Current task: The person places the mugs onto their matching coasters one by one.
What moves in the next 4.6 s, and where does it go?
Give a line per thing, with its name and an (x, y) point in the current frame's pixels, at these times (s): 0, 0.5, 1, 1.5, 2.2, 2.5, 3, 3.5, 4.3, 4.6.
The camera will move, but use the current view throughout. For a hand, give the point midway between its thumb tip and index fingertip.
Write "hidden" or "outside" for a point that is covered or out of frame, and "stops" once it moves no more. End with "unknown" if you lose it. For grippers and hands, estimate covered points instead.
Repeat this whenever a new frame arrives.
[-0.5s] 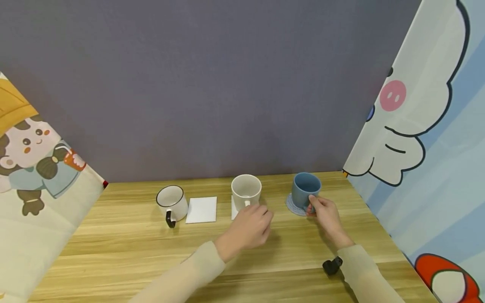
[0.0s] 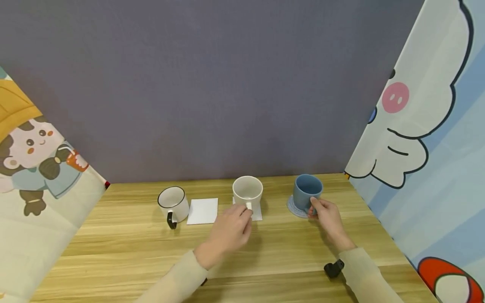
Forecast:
left hand: (251, 221) (227, 215) (200, 214) (175, 212) (169, 216) (170, 215) (173, 215) (174, 216) (171, 217) (170, 217)

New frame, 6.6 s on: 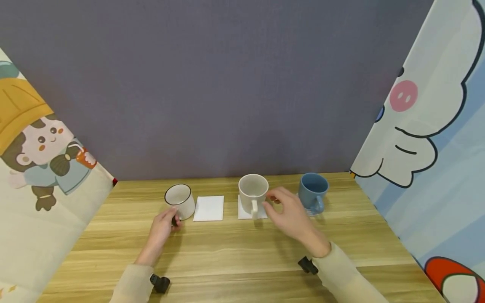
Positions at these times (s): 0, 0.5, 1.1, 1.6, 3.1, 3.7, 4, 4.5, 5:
right hand: (265, 202) (252, 201) (239, 202) (230, 203) (219, 205) (221, 208) (223, 210) stops

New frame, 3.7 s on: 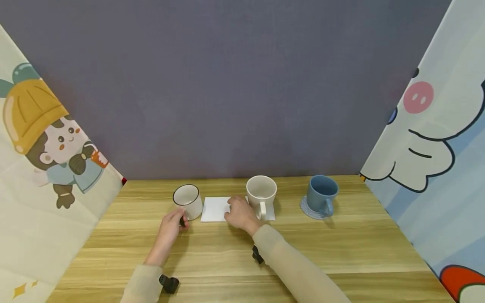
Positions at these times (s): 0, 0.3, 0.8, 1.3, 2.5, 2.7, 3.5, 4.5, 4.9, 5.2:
white mug with black rim and handle: (188, 203) (188, 202) (188, 202) (188, 203) (192, 195) (195, 193) (204, 196) (211, 198) stops
left hand: (185, 215) (186, 215) (186, 214) (184, 214) (188, 207) (191, 206) (201, 207) (210, 210) (212, 209) (214, 209)

